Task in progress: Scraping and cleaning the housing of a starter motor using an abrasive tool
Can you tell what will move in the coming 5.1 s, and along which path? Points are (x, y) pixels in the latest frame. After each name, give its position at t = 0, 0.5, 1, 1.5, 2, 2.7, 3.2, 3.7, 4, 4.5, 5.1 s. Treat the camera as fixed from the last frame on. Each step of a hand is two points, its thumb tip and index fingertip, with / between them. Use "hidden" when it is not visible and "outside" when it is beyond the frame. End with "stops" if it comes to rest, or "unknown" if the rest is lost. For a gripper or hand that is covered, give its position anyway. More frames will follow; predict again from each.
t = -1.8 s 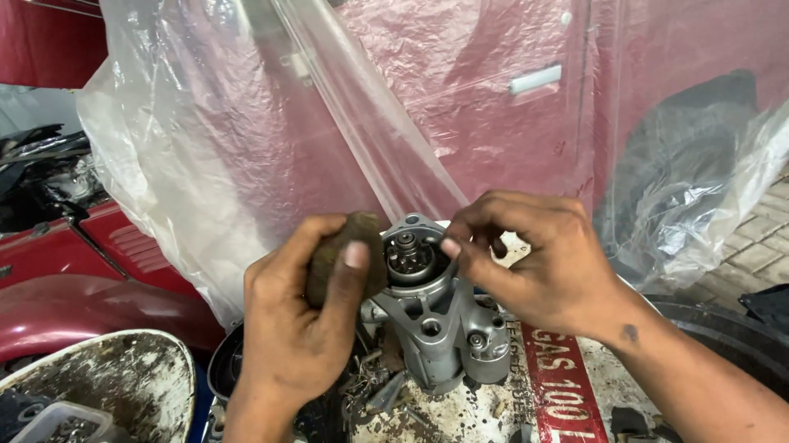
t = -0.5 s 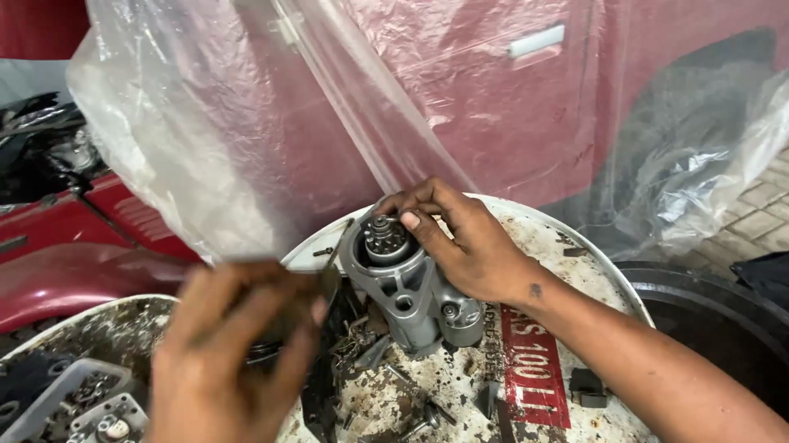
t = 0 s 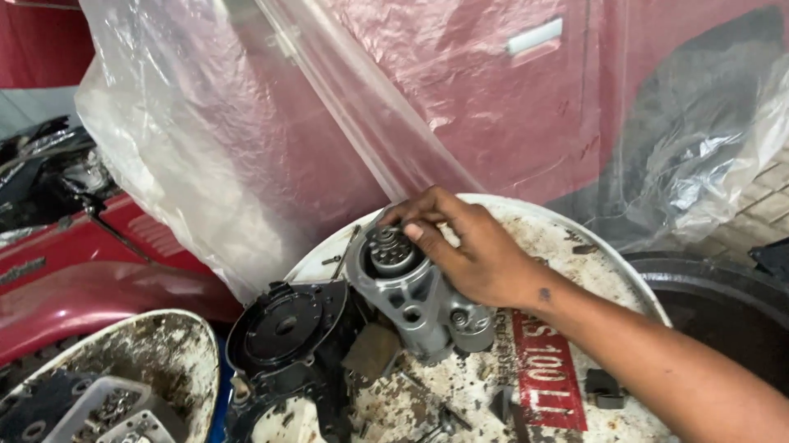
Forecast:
dirty brown abrasive pad: (371, 351) (371, 351) (379, 345) (362, 354) (362, 354) (320, 319) (310, 309) (288, 268) (331, 275) (307, 281) (350, 276)

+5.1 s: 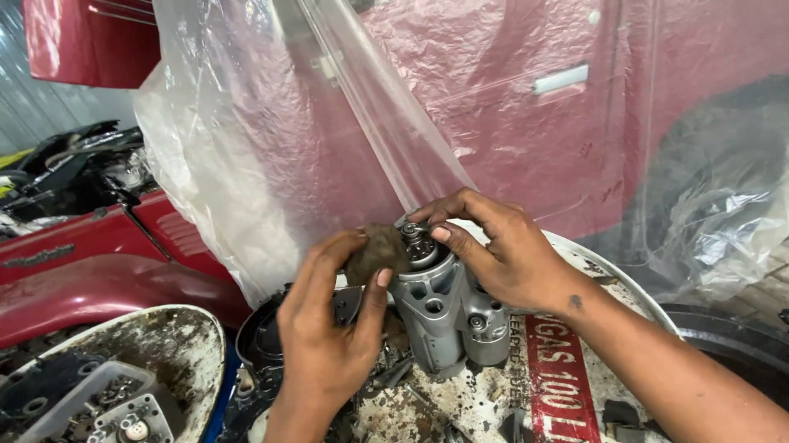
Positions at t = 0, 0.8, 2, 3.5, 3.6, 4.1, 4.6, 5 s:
dirty brown abrasive pad: (376, 253) (375, 243) (373, 244) (370, 236) (365, 238) (360, 240) (370, 244) (411, 241)
left hand: (383, 272)/(361, 240) (381, 269)/(358, 229) (390, 272)/(358, 227) (375, 259)/(356, 226) (371, 259)/(353, 228) (367, 257)/(344, 232) (379, 260)/(352, 233) (410, 253)/(399, 241)
right hand: (435, 232)/(425, 220) (432, 233)/(431, 221) (433, 234)/(429, 221) (425, 254)/(408, 211) (427, 254)/(408, 219) (406, 251)/(417, 220) (406, 253)/(424, 233) (443, 222)/(425, 220)

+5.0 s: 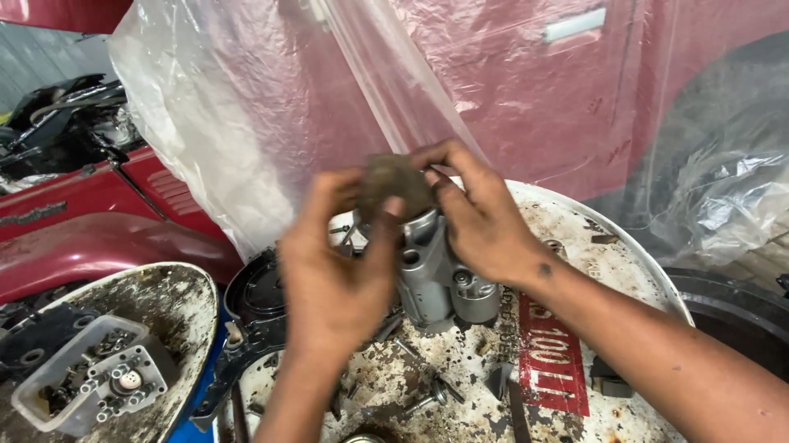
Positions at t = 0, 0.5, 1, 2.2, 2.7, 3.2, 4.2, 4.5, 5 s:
dirty brown abrasive pad: (394, 187) (456, 256) (503, 276) (373, 219) (346, 205) (322, 196) (370, 224) stops
silver starter motor: (425, 256) (445, 216) (448, 220) (434, 247) (424, 246) (424, 246) (425, 254) (426, 259) (424, 263)
small gray cone-shaped nozzle: (388, 327) (388, 327) (388, 327) (388, 327) (388, 327) (388, 327) hidden hidden (397, 437)
left hand: (394, 201)/(381, 186) (453, 271)/(432, 247) (493, 298)/(488, 276) (360, 230)/(359, 213) (341, 212)/(339, 207) (323, 209)/(301, 192) (378, 250)/(355, 215) (375, 252)/(352, 213) (367, 251)/(348, 210)
right hand: (433, 170)/(413, 168) (482, 133)/(444, 144) (524, 102)/(494, 107) (470, 211)/(461, 214) (465, 184)/(450, 176) (457, 170)/(447, 165) (403, 379)/(407, 400) (354, 325)/(367, 348) (431, 411)/(416, 406)

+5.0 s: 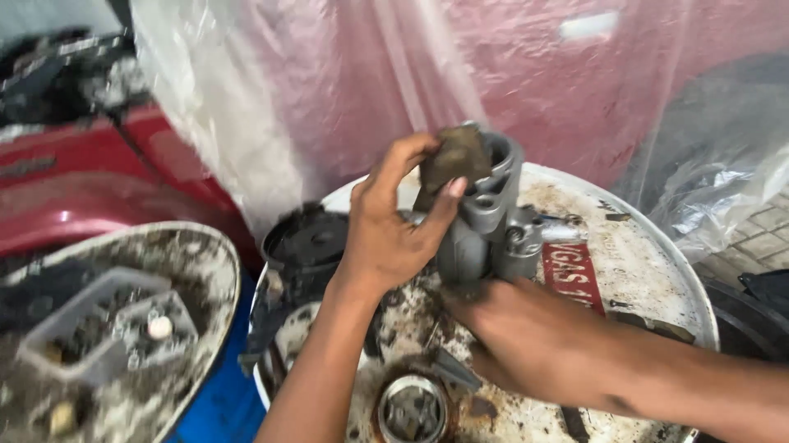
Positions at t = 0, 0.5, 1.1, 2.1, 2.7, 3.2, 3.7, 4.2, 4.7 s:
dirty brown abrasive pad: (455, 160) (458, 157) (470, 168) stops
slim dark metal hand tool: hidden (479, 322) (585, 203) (584, 219) (606, 193) (573, 218) (604, 222) (632, 213) (580, 235)
left hand: (457, 184)/(438, 147) (462, 178)/(436, 146) (521, 199)/(451, 159) (519, 197)/(457, 159) stops
right hand: (487, 344)/(470, 342) (521, 349)/(516, 346) (553, 225)/(561, 213) (556, 233)/(559, 223) (558, 213)/(559, 218) (551, 225)/(552, 233) (563, 227)/(574, 237) (563, 217)/(562, 228) (554, 234)/(570, 263)

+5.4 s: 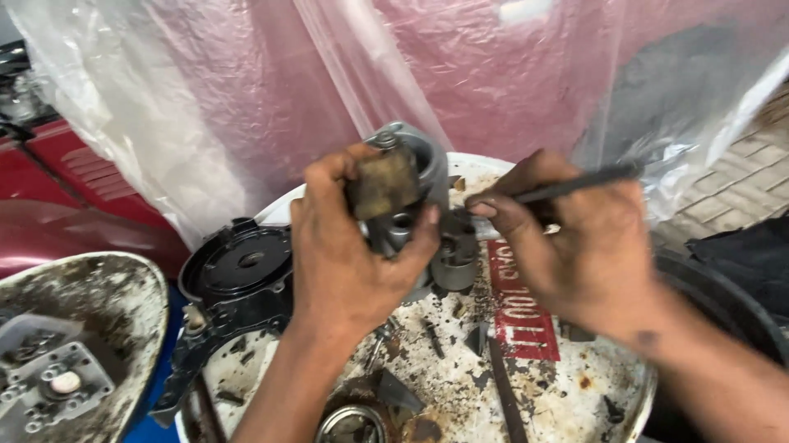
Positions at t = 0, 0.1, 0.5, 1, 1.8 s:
dirty brown abrasive pad: (383, 183) (381, 167) (386, 176) (387, 179) (389, 184)
slim dark metal hand tool: (549, 192) (494, 235) (511, 207) (491, 243) (564, 255)
right hand: (473, 214)/(481, 221) (468, 230)/(470, 242) (461, 239)/(459, 244) (468, 255)/(467, 257) (516, 243)/(498, 251)

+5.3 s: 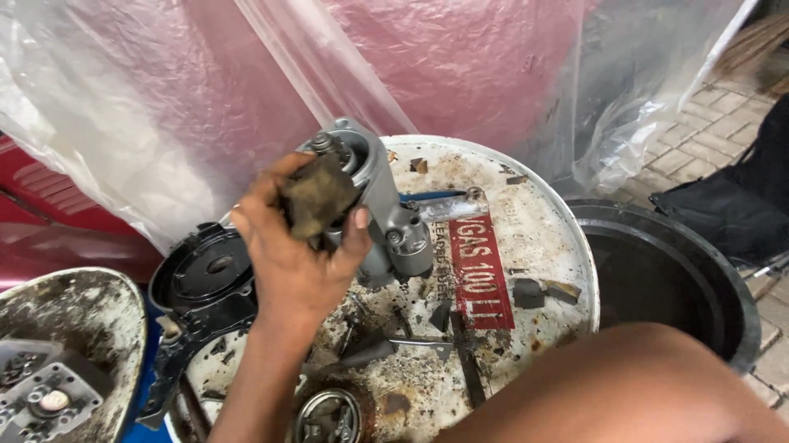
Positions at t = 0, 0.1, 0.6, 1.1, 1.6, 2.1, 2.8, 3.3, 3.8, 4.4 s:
dirty brown abrasive pad: (317, 196) (319, 191) (314, 199) (323, 205) (332, 200) (344, 201) (342, 191) (344, 193) (341, 187) (277, 192)
silver starter motor: (370, 207) (373, 202) (362, 198) (356, 199) (360, 196) (364, 199) (363, 191) (371, 184) (376, 177) (355, 191)
slim dark metal hand tool: (417, 343) (417, 343) (455, 331) (481, 332) (491, 297) (509, 311) (526, 225) (523, 229) (527, 221) (490, 268)
left hand: (368, 215)/(297, 180) (368, 214)/(298, 176) (372, 235)/(290, 171) (384, 228)/(299, 188) (395, 224)/(305, 175) (400, 226)/(321, 181) (404, 234)/(322, 159) (401, 230)/(314, 163) (396, 215)/(313, 162) (301, 209)/(254, 185)
right hand: outside (365, 441)/(397, 433) (446, 346)/(444, 344) (450, 332)/(436, 323) (464, 275)/(465, 291) (457, 286)/(459, 293) (478, 224)/(492, 241) (475, 231)/(488, 245) (474, 219)/(486, 226) (432, 282)/(446, 273)

